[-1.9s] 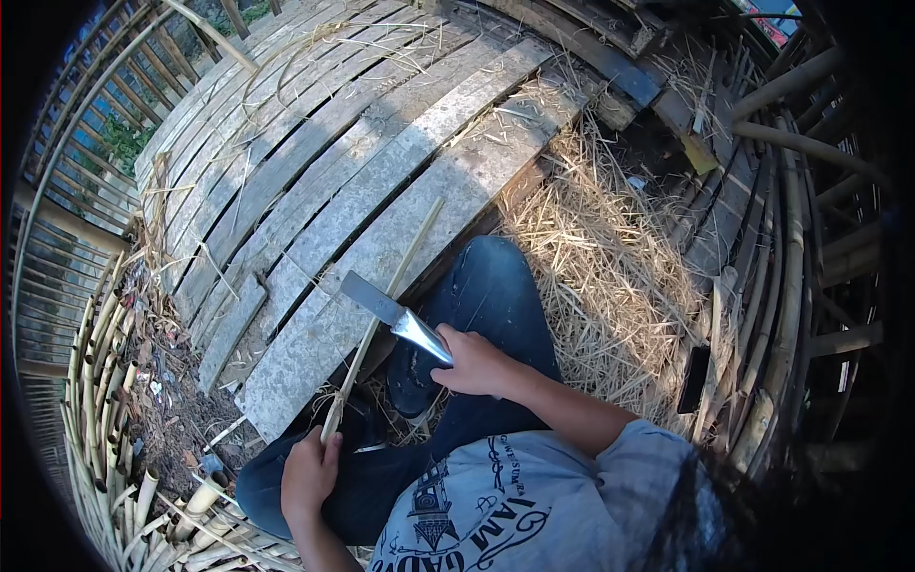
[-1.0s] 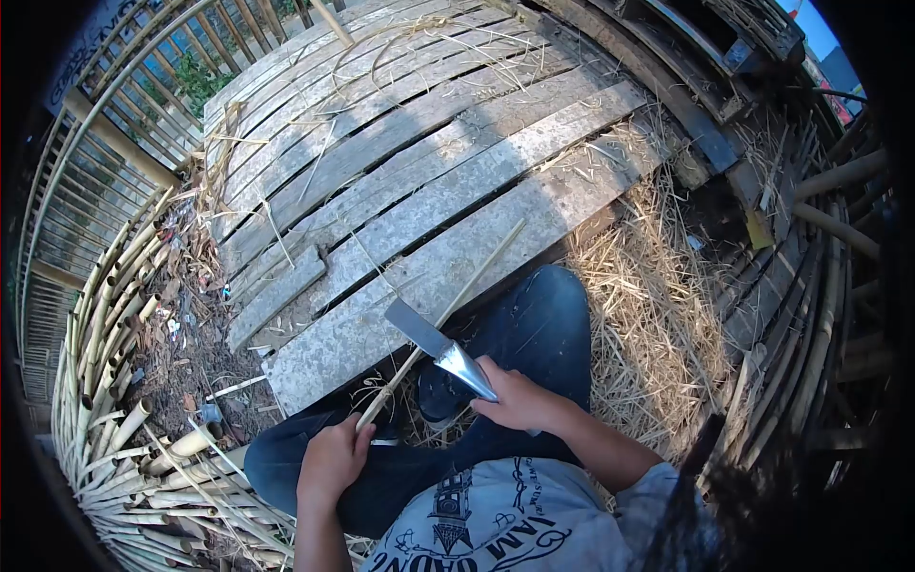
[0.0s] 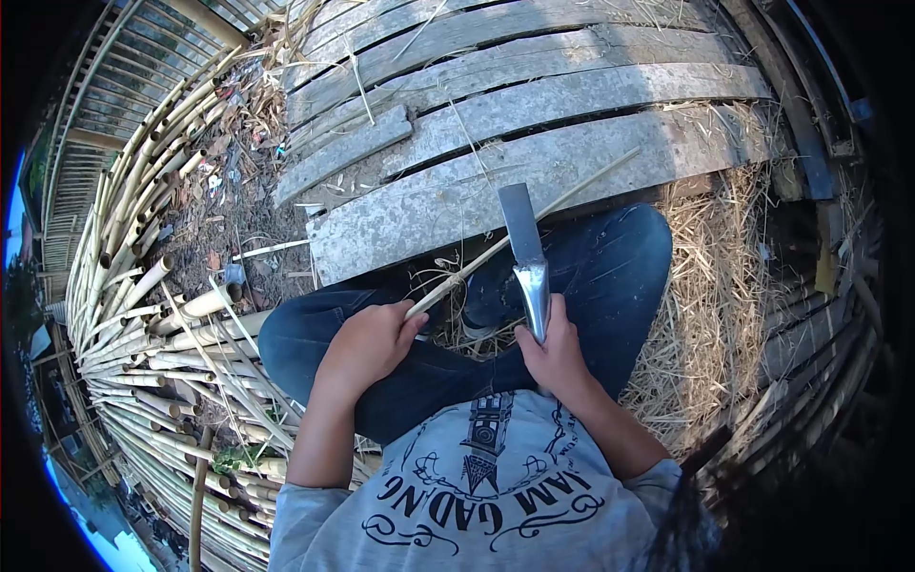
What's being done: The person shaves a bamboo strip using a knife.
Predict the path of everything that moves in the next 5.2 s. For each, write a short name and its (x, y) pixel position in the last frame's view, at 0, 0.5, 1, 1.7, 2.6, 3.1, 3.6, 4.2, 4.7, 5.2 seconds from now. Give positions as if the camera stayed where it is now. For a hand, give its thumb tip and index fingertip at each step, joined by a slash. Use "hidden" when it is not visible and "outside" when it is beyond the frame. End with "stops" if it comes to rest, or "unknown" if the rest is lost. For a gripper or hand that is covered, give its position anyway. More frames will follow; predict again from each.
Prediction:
metal-handled knife: (530, 266) (521, 270) (496, 298) (518, 283) (599, 214) (628, 198) (627, 211) (639, 194) (628, 199) (622, 207)
left hand: (423, 317)/(406, 323) (421, 319)/(406, 325) (425, 317)/(406, 322) (421, 323)/(400, 332) (413, 329)/(406, 325) stops
right hand: (521, 327)/(541, 304) (515, 334)/(534, 309) (513, 360)/(522, 337) (523, 351)/(523, 327) (603, 282)/(622, 263) (627, 259)/(647, 244) (619, 274)/(639, 260) (643, 254)/(657, 235) (637, 259)/(652, 238) (626, 272)/(640, 252)

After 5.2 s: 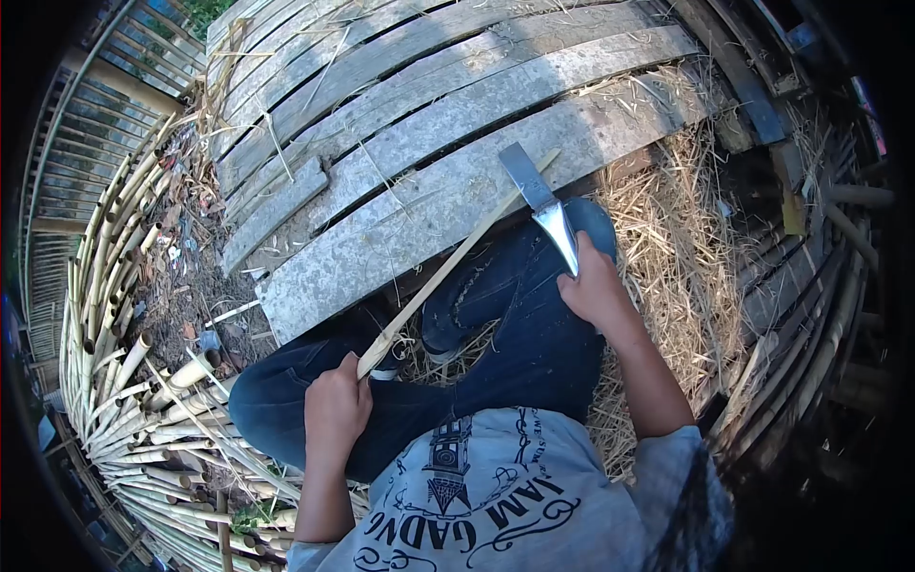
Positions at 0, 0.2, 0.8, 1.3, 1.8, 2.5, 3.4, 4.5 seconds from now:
metal-handled knife: (548, 210) (541, 211) (538, 216) (508, 245) (494, 244) (527, 233) (543, 223) (486, 267)
right hand: (564, 275)/(577, 251) (556, 276)/(570, 249) (558, 278)/(568, 252) (528, 311)/(540, 274) (529, 300)/(538, 277) (538, 301)/(554, 278) (552, 293)/(567, 269) (510, 331)/(522, 297)

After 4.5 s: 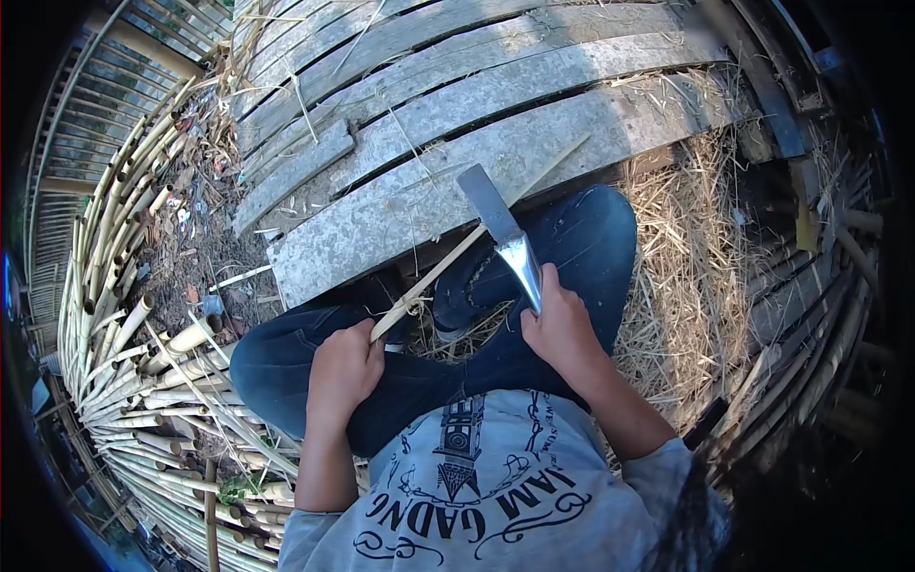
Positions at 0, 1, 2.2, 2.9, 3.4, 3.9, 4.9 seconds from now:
metal-handled knife: (510, 242) (532, 228) (519, 229) (560, 196) (560, 216) (585, 202) (548, 218)
right hand: (529, 309)/(543, 276) (538, 291)/(553, 272) (533, 292)/(548, 275) (554, 263)/(576, 243) (551, 283)/(566, 265) (575, 269)/(587, 255) (559, 283)/(571, 267)

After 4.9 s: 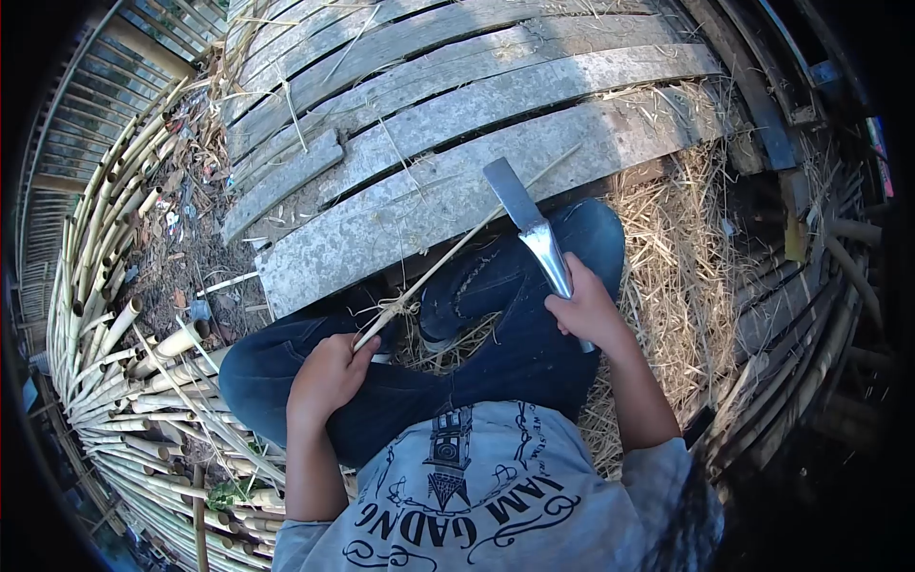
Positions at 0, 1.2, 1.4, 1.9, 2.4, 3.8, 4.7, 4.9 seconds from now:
metal-handled knife: (536, 233) (510, 252) (528, 236) (515, 242) (491, 257) (495, 267) (447, 320) (462, 300)
right hand: (546, 298)/(559, 281) (528, 324)/(534, 297) (527, 306)/(540, 286) (533, 304)/(542, 283) (509, 326)/(522, 292) (497, 344)/(513, 317) (478, 381)/(484, 352) (485, 368)/(490, 334)

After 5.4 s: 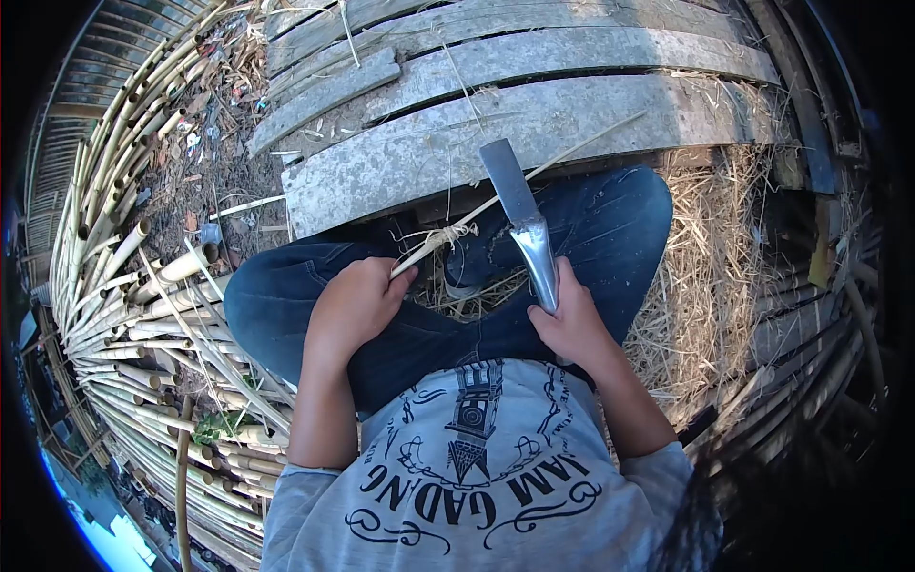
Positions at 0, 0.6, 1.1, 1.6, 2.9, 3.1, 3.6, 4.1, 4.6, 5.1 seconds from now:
metal-handled knife: (529, 227) (519, 219) (629, 135) (611, 170) (625, 156) (597, 172) (614, 161) (541, 209) (560, 195) (547, 202)
thin bamboo strip: (512, 189) (520, 182) (527, 177) (524, 176) stops
left hand: (411, 271)/(393, 287) (412, 272)/(395, 288) (419, 262)/(389, 283) (419, 260)/(388, 283) (424, 258)/(394, 287) (421, 258)/(391, 288) (421, 259)/(393, 286) (421, 263)/(392, 282) stops
right hand: (536, 307)/(546, 275) (537, 279)/(555, 257) (627, 198)/(648, 188) (598, 244)/(623, 224) (623, 227)/(642, 204) (605, 241)/(617, 218) (610, 230)/(627, 207) (545, 285)/(562, 255) (573, 265)/(586, 243) (550, 277)/(569, 254)

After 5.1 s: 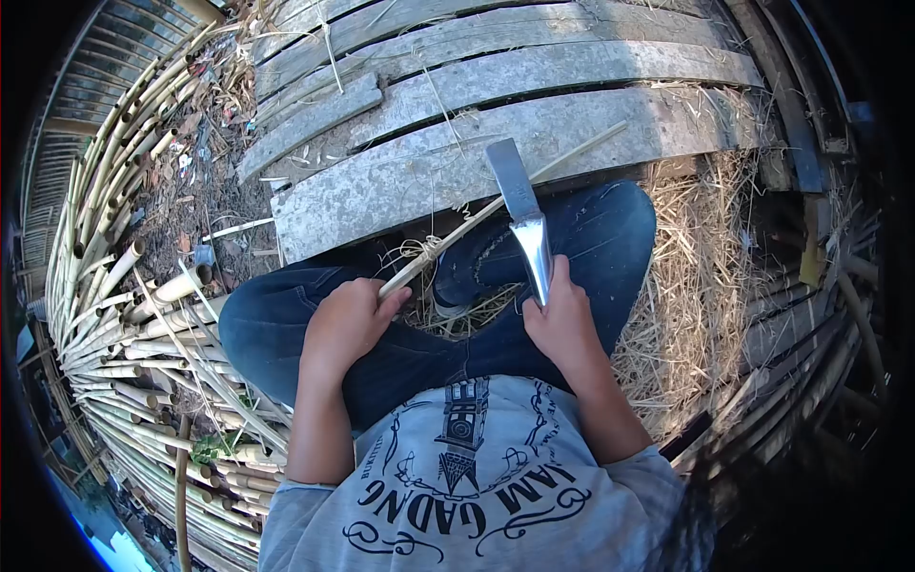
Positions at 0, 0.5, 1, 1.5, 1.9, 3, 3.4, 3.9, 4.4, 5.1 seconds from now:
metal-handled knife: (528, 223) (490, 255) (526, 236) (488, 260) (478, 263) (489, 269) (476, 274) (476, 277) (476, 279) (505, 246)
right hand: (532, 297)/(550, 274) (511, 324)/(523, 296) (516, 315)/(530, 289) (510, 327)/(522, 300) (501, 336)/(515, 310) (500, 336)/(513, 311) (494, 340)/(507, 311) (489, 350)/(498, 325) (490, 354)/(499, 316) (508, 321)/(520, 293)

